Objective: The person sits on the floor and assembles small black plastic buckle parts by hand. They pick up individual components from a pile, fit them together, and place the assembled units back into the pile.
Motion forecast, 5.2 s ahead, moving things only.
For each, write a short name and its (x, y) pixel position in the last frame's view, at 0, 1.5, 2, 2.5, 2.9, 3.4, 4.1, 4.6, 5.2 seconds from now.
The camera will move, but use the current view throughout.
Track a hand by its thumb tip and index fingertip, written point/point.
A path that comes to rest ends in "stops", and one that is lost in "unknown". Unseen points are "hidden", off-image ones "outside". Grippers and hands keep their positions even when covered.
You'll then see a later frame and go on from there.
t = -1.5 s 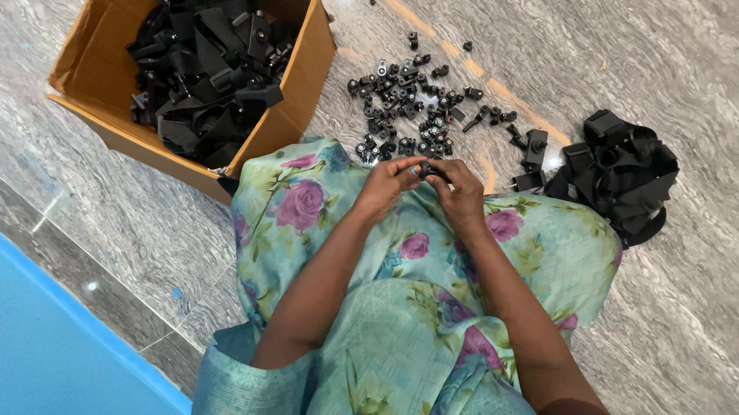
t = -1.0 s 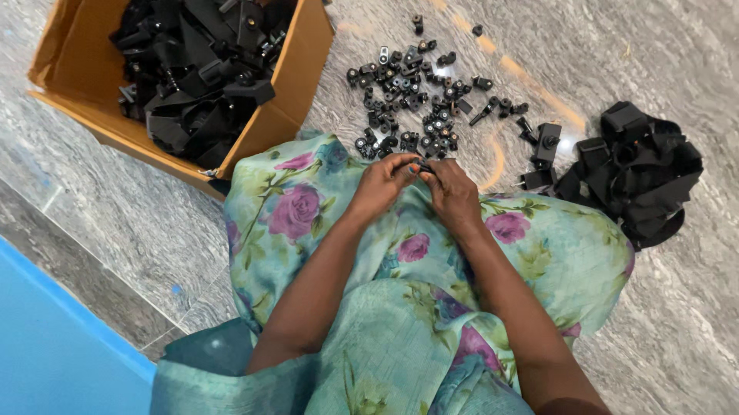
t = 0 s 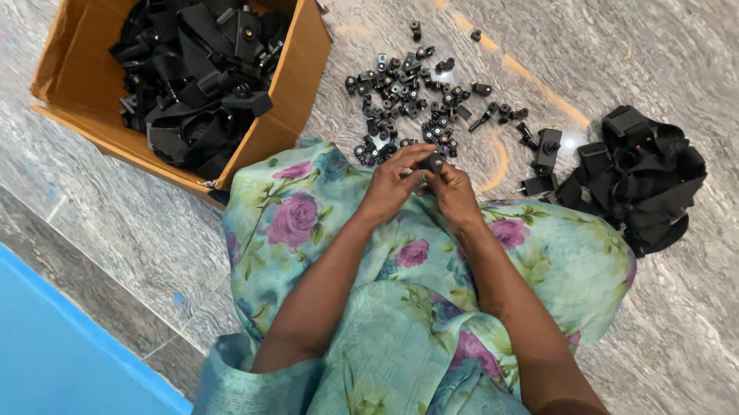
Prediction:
black plastic mount with round knob: (431, 164) (429, 175) (427, 185) (419, 184) (424, 192) (429, 201) (328, 139) (332, 120) (330, 119)
left hand: (428, 175)/(433, 156) (427, 180)/(414, 181) (431, 189)/(409, 195) (410, 161)/(412, 196) (425, 171)/(419, 183) (419, 180)/(412, 204) (304, 130)/(331, 150) (330, 129)/(329, 130) (335, 125)/(327, 107)
right hand: (425, 172)/(417, 166) (437, 176)/(422, 182) (440, 187)/(417, 183) (417, 199)/(420, 173) (437, 179)/(426, 200) (414, 201)/(438, 208) (365, 235)/(371, 216) (414, 181)/(419, 169) (491, 145)/(493, 136)

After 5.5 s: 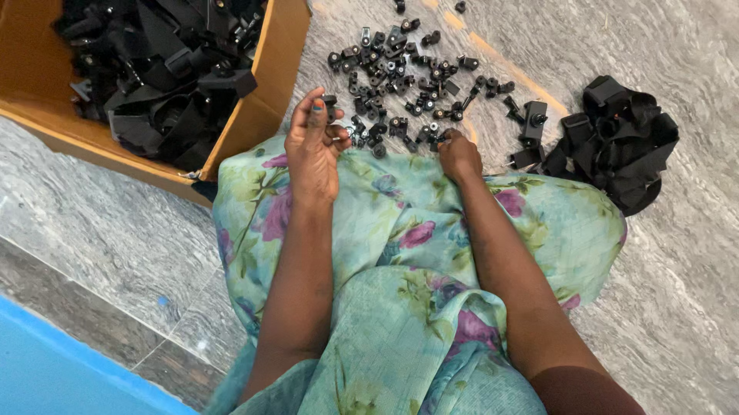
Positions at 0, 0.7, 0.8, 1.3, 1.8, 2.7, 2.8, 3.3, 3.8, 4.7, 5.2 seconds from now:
black plastic mount with round knob: (329, 104) (321, 112) (317, 112) (342, 118) (383, 130) (420, 149) (419, 149) (425, 146) (422, 145) (413, 143) (418, 147)
left hand: (319, 106)/(321, 92) (309, 108)/(309, 100) (307, 109)/(306, 99) (308, 110)/(342, 98) (385, 125)/(391, 116) (426, 162)/(423, 139) (426, 164)/(424, 136) (423, 157)/(425, 135) (416, 146)/(411, 145) (403, 132)/(408, 150) (410, 139)/(406, 154)
right hand: (443, 147)/(450, 138) (382, 163)/(368, 149) (391, 160)/(382, 147) (402, 147)/(410, 138) (440, 138)/(439, 121) (427, 157)/(425, 139) (432, 157)/(429, 138) (435, 153)/(428, 134) (427, 157)/(425, 135) (424, 147)/(430, 128) (432, 142)/(425, 138)

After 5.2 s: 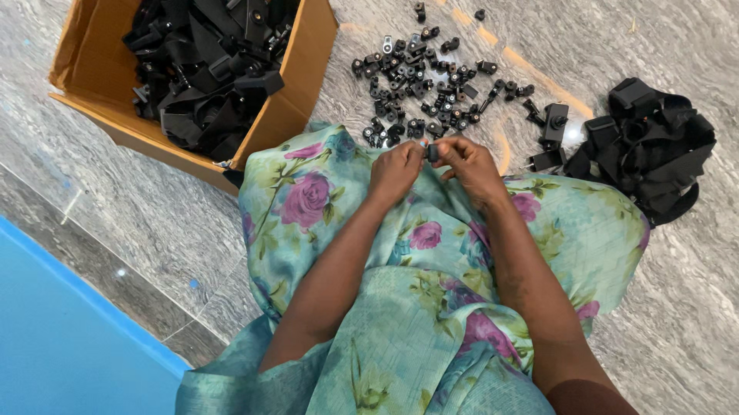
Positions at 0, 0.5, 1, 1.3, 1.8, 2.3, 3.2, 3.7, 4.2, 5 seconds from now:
right hand: (442, 147)/(436, 144) (437, 149)/(433, 144) (437, 149)/(436, 140) (439, 146)/(436, 140) (435, 149)/(435, 140) (434, 158)/(435, 138) (458, 136)/(455, 131) (434, 154)/(435, 150) (426, 162)/(430, 143) (434, 156)/(434, 146)

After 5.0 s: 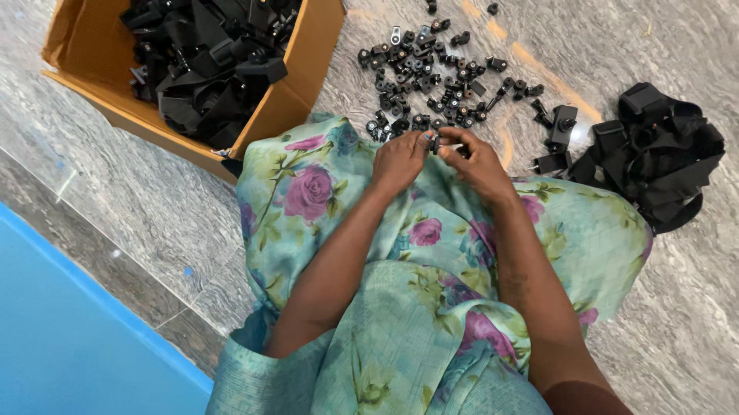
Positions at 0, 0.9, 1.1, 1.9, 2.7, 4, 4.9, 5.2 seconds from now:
black plastic mount with round knob: (433, 143) (428, 126) (436, 127) (427, 133) (426, 145) (430, 146) (435, 143) (436, 144)
left hand: (426, 136)/(424, 141) (426, 135)/(428, 116) (432, 135)/(433, 115) (433, 146)/(428, 125) (431, 160)/(435, 133) (425, 145)/(430, 141) stops
right hand: (442, 150)/(442, 140) (490, 121)/(488, 113) (482, 131)/(476, 119) (446, 141)/(450, 127) (439, 143)/(441, 143) (439, 147)/(440, 151) (446, 155)/(449, 136) (458, 130)/(450, 140)

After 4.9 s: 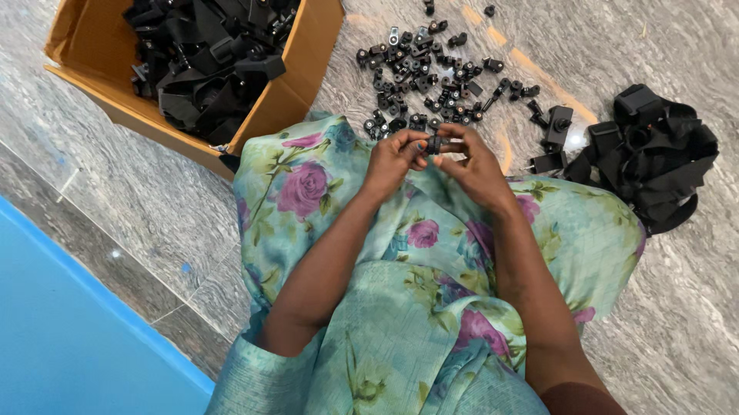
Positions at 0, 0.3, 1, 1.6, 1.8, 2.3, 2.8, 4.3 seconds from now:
black plastic mount with round knob: (432, 145) (433, 147) (434, 150) (429, 155) (425, 154) (420, 160) (415, 166) (393, 158)
left hand: (423, 144)/(429, 139) (426, 147)/(432, 140) (423, 150)/(428, 144) (425, 148)/(427, 144) (422, 147)/(424, 142) (409, 133)/(414, 142) (418, 130)/(420, 125) (427, 210)/(437, 197)
right hand: (442, 156)/(446, 138) (455, 133)/(448, 143) (446, 140)/(438, 138) (439, 147)/(434, 159) (438, 142)/(430, 163) (413, 156)/(416, 174) (422, 147)/(415, 173) (426, 242)/(428, 240)

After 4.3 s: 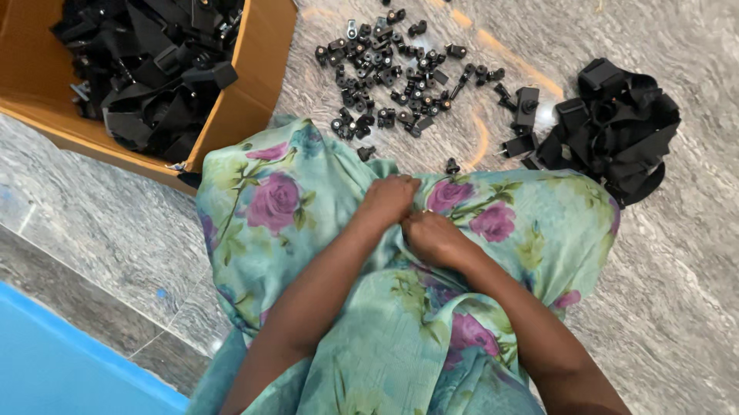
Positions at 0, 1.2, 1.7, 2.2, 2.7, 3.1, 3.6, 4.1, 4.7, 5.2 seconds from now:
small black plastic knob piece: (451, 166) (458, 98) hidden hidden hidden hidden hidden hidden hidden hidden
small black plastic connector: hidden hidden hidden hidden (350, 116) (354, 100) (362, 102) (343, 110) hidden hidden
left hand: (405, 202)/(414, 187) (408, 197)/(419, 170) (380, 164)/(375, 156) (378, 159)/(378, 155) (337, 118)/(337, 116) (348, 100)/(348, 93) (349, 106)/(352, 94) (335, 115)/(332, 106) (359, 118)/(361, 88) (382, 125)/(400, 96)
right hand: (407, 234)/(409, 232) (448, 109)/(450, 94) (397, 154)/(398, 149) (395, 136)/(388, 107) (433, 96)/(436, 96) (452, 90)/(452, 95) (449, 96)/(453, 98) (452, 116)/(452, 119) (463, 94)/(458, 83) (439, 92)/(450, 69)

